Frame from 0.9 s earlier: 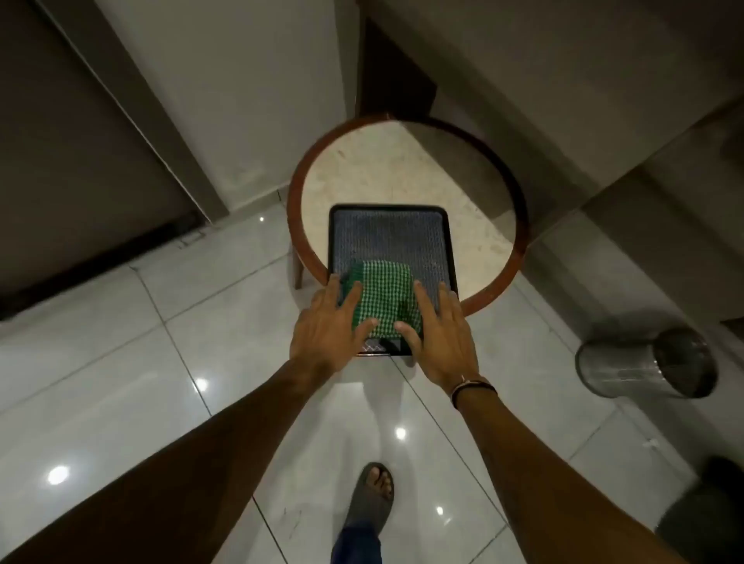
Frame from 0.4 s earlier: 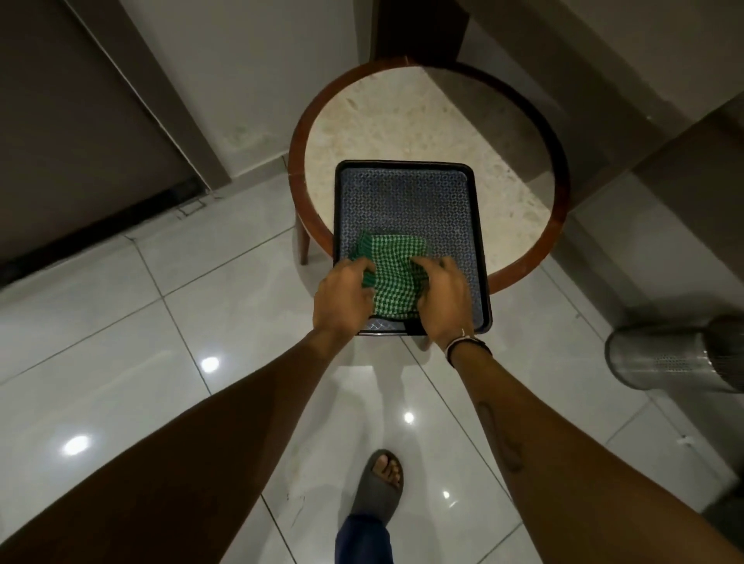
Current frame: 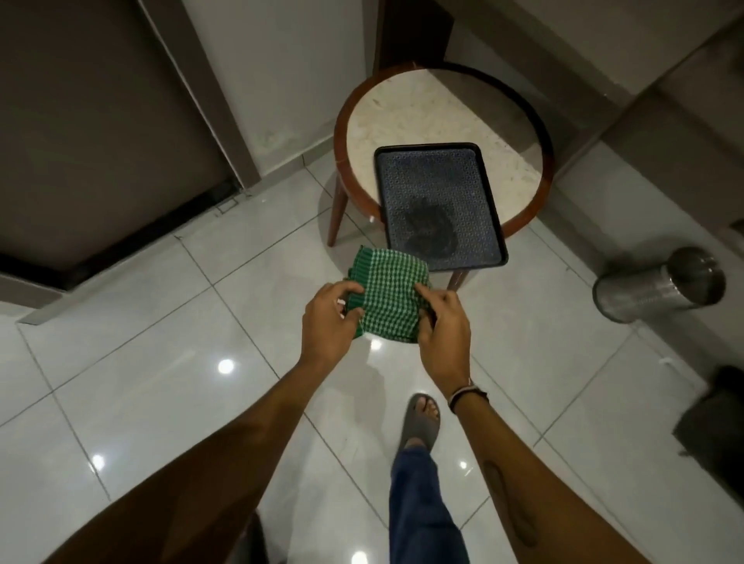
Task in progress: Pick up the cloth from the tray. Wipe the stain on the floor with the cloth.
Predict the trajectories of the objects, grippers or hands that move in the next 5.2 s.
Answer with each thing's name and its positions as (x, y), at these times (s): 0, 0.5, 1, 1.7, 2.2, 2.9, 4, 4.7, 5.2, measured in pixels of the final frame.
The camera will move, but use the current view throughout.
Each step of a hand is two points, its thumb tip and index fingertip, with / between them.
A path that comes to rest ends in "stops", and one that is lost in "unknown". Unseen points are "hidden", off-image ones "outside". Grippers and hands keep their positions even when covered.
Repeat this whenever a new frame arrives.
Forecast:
green checkered cloth: (388, 294) (269, 512) (280, 560) (328, 469) (344, 470) (337, 422) (317, 433) (350, 414) (369, 419)
left hand: (359, 315)/(361, 291) (229, 527)/(244, 500) outside/(262, 547) (297, 480)/(297, 453) (292, 451)/(282, 422) stops
right hand: (428, 320)/(419, 287) (301, 545)/(300, 509) outside/(299, 556) (321, 483)/(338, 463) (330, 469)/(346, 447) (322, 420)/(342, 405) (303, 436)/(311, 413) (339, 409)/(355, 394) (359, 404)/(385, 401)

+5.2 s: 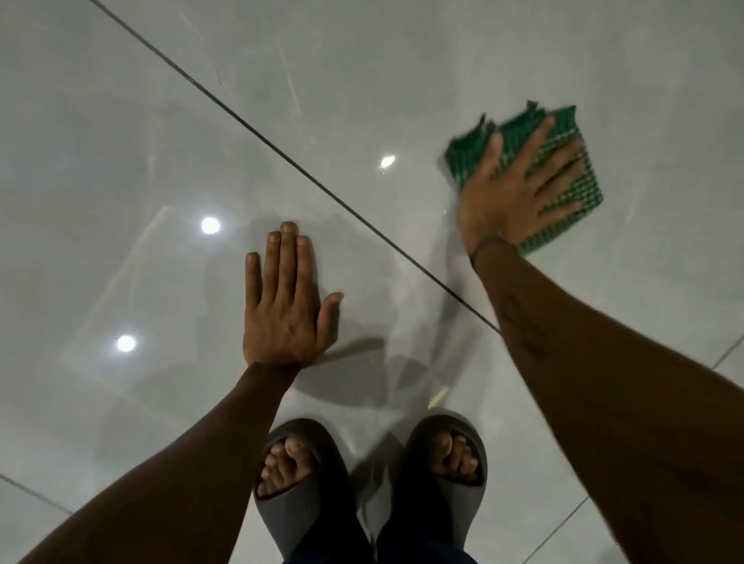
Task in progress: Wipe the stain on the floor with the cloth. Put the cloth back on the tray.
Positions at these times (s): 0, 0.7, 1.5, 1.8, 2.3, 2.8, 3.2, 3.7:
green checkered cloth: (525, 177) (422, 191) (546, 221) (413, 190) (507, 206) (426, 293) (614, 188) hidden
left hand: (331, 290)/(291, 237) (332, 292)/(292, 237) (332, 292)/(292, 238) (332, 292)/(293, 240) (331, 290)/(295, 235) (396, 318)/(381, 308) (417, 220)/(419, 172) unknown
right hand: (504, 132)/(555, 125) (377, 205)/(403, 148) (511, 203)/(560, 172) (362, 202)/(394, 144) (463, 187)/(509, 157) (446, 337)/(460, 289) outside unknown

